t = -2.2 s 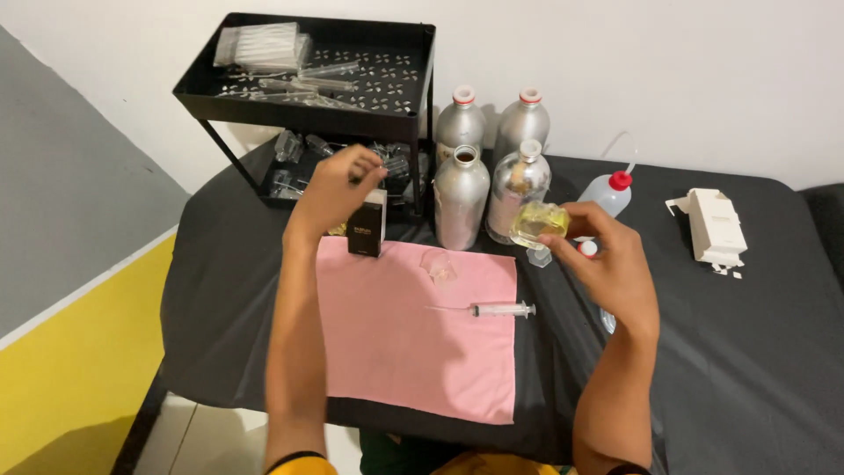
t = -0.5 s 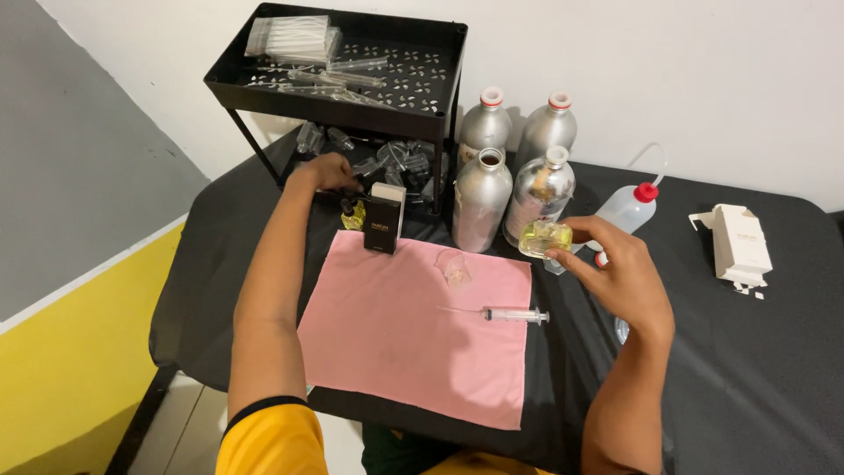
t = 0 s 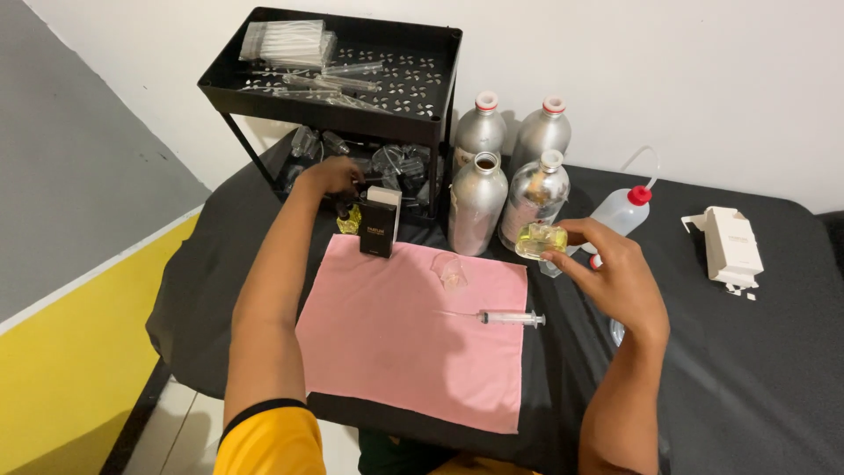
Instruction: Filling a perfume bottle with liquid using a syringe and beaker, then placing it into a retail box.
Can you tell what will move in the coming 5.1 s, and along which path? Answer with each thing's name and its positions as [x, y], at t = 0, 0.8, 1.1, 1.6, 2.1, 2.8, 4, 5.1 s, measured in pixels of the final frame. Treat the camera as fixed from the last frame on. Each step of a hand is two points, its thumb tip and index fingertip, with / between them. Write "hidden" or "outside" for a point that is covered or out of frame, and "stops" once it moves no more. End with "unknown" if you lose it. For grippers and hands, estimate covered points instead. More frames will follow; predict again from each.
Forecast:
glass perfume bottle with yellow liquid: [541, 241] [537, 242] [528, 245] [516, 257] [510, 258] [511, 258] [522, 250] [523, 255]
black spray cap with dip tube: hidden [325, 169] [363, 226] [447, 226] [475, 231] [492, 238] [527, 227] [542, 239]
left hand: [358, 192]/[361, 183] [341, 177]/[339, 164] [376, 232]/[381, 213] [466, 232]/[472, 220] [500, 238]/[489, 228] [497, 246]/[501, 237] [519, 241]/[540, 204] [528, 266]/[532, 241]
right hand: [550, 256]/[553, 228] [546, 258]/[549, 230] [538, 258]/[540, 234] [526, 269]/[528, 242] [519, 270]/[520, 245] [513, 271]/[510, 242] [526, 263]/[533, 232] [543, 250]/[545, 231]

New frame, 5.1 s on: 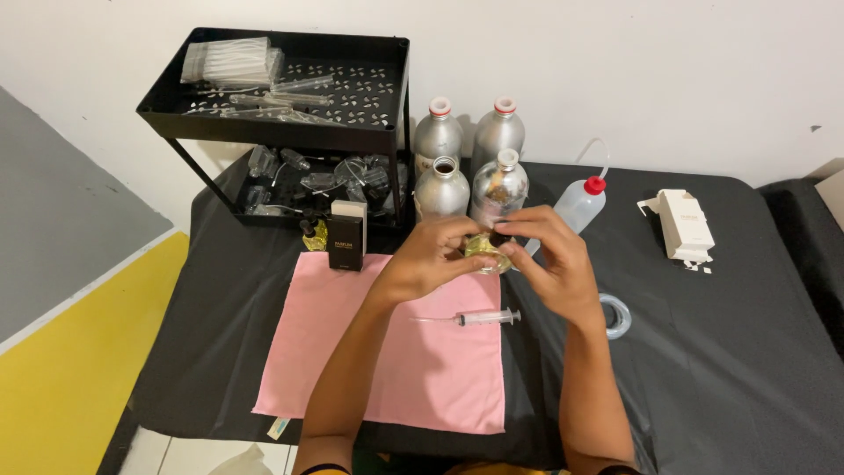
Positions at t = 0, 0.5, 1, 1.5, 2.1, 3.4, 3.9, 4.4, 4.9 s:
glass perfume bottle with yellow liquid: [485, 252] [487, 253] [486, 248] [489, 254] [486, 245] [467, 227] [454, 216] [447, 212] [472, 222]
black spray cap with dip tube: [500, 234] [503, 231] [498, 226] [505, 234] [498, 225] [472, 201] [451, 181] [431, 183] [466, 193]
white perfume retail box: [686, 223] [686, 223] [686, 223] [686, 223] [686, 223] [683, 219] [608, 191] [477, 253] [480, 261]
left hand: [490, 262]/[493, 237] [491, 256]/[493, 234] [490, 256]/[487, 233] [493, 262]/[495, 240] [491, 256]/[490, 230] [474, 232]/[467, 206] [453, 223]/[443, 194] [452, 217]/[433, 186] [474, 225]/[460, 198]
right hand: [502, 245]/[501, 226] [502, 241]/[505, 222] [503, 239]/[502, 221] [501, 249]/[510, 233] [500, 241]/[502, 222] [671, 220]/[700, 209] [558, 230]/[623, 166] [477, 269]/[477, 231] [475, 268]/[477, 237]

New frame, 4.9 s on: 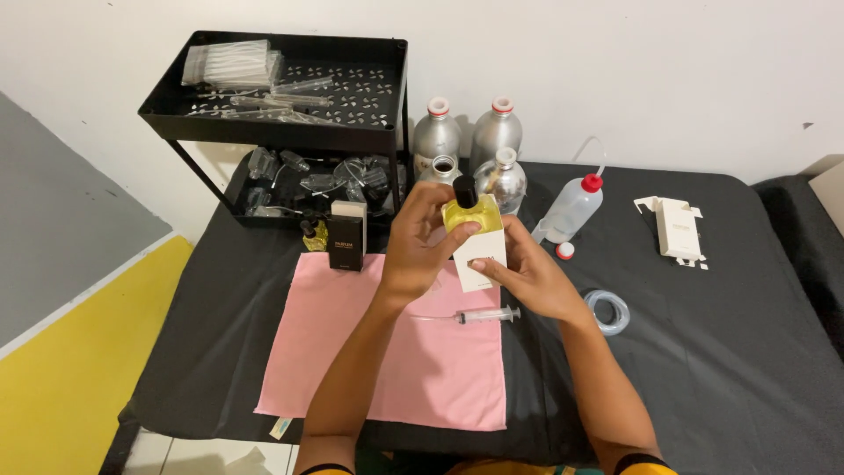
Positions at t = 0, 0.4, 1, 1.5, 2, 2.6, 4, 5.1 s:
glass perfume bottle with yellow liquid: [472, 220] [468, 215] [497, 201] [499, 210] [499, 214] [512, 232] stops
black spray cap with dip tube: [466, 191] [462, 183] [500, 169] [500, 189] [502, 197] [516, 219] stops
white perfume retail box: [480, 259] [475, 256] [494, 245] [492, 245] [494, 247] [500, 255] [498, 252] [500, 245]
left hand: [474, 223]/[460, 197] [470, 218]/[458, 192] [476, 222]/[482, 202] [471, 199]/[503, 233] [477, 207]/[504, 245] [495, 233]/[506, 246] [502, 232]/[503, 223] [502, 221]/[501, 216]
right hand: [475, 266]/[477, 235] [469, 250]/[471, 230] [488, 238]/[498, 220] [487, 240]/[495, 218] [493, 247]/[530, 197] [503, 260]/[537, 223] [517, 230]/[528, 202] [510, 230]/[522, 206]

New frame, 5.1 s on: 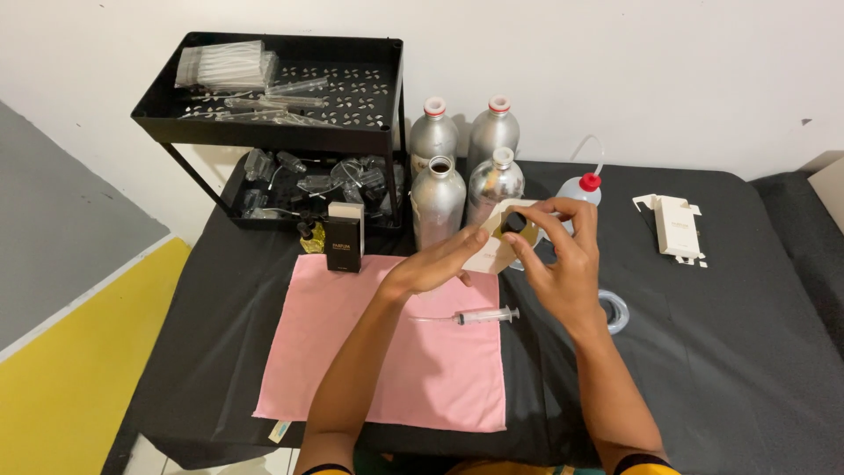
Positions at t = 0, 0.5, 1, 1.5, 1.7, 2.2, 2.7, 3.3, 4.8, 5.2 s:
black spray cap with dip tube: [514, 223] [512, 230] [491, 230] [493, 231] [496, 231] [492, 236] hidden hidden hidden hidden
left hand: [497, 223]/[497, 216] [494, 229]/[504, 220] [481, 215]/[502, 233] [485, 223]/[502, 235] [484, 225]/[503, 243] [481, 228]/[500, 243] [482, 218]/[505, 240] [483, 232]/[497, 227] [478, 212]/[491, 240] [464, 200]/[488, 227]
right hand: [506, 231]/[518, 206] [503, 236]/[511, 211] [491, 248]/[534, 204] [492, 247]/[509, 228] [495, 245]/[524, 215] [498, 246]/[509, 232] [513, 232]/[510, 218] [509, 229]/[504, 221] [496, 256]/[480, 234] [495, 258]/[481, 225]

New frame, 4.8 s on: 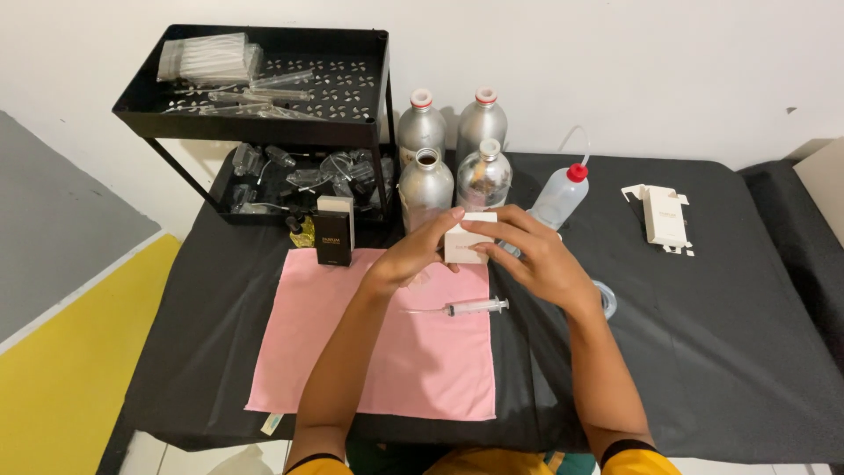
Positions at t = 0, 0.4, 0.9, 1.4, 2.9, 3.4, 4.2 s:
white perfume retail box: [468, 239] [470, 234] [473, 240] [479, 245] [443, 273] [324, 268] [326, 258]
left hand: [465, 204]/[480, 231] [451, 191]/[477, 218] [466, 219]/[474, 222] [475, 225]/[484, 221] [433, 257]/[440, 244] [315, 242]/[320, 254] [323, 236]/[308, 241]
right hand: [483, 247]/[468, 225] [484, 249]/[468, 216] [474, 263]/[469, 221] [480, 269]/[466, 239] [456, 259]/[439, 231] [512, 231]/[489, 190] [512, 235]/[487, 197]

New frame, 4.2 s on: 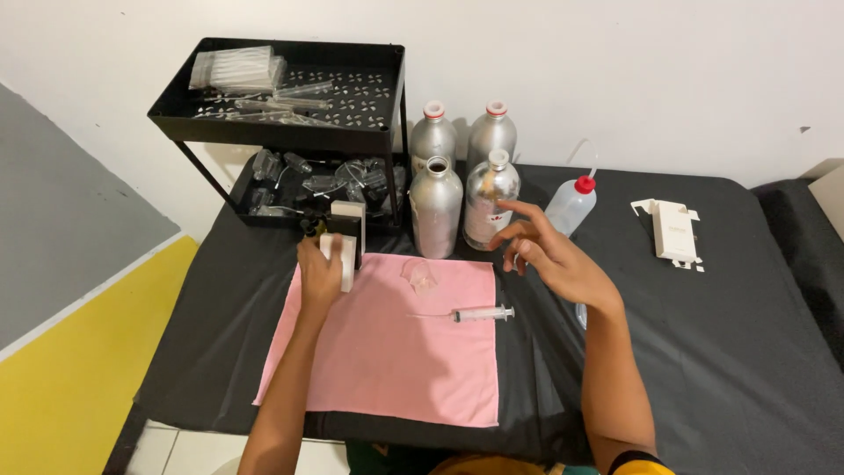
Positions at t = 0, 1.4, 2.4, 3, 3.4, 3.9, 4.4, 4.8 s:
small empty clear glass bottle: hidden hidden hidden hidden hidden hidden [257, 153] [305, 195]
left hand: [337, 238]/[323, 243] [361, 170]/[355, 168] [301, 179]/[300, 168] [340, 176]/[336, 167] [352, 175]/[338, 163] [326, 164]/[303, 153] [275, 147]/[260, 139] [314, 207]/[302, 181]
right hand: [520, 240]/[498, 204] [558, 224]/[535, 189] [543, 222]/[526, 191] [536, 227]/[523, 194] [529, 230]/[520, 194] [526, 232]/[518, 197] [524, 233]/[519, 196] [514, 245]/[514, 201]

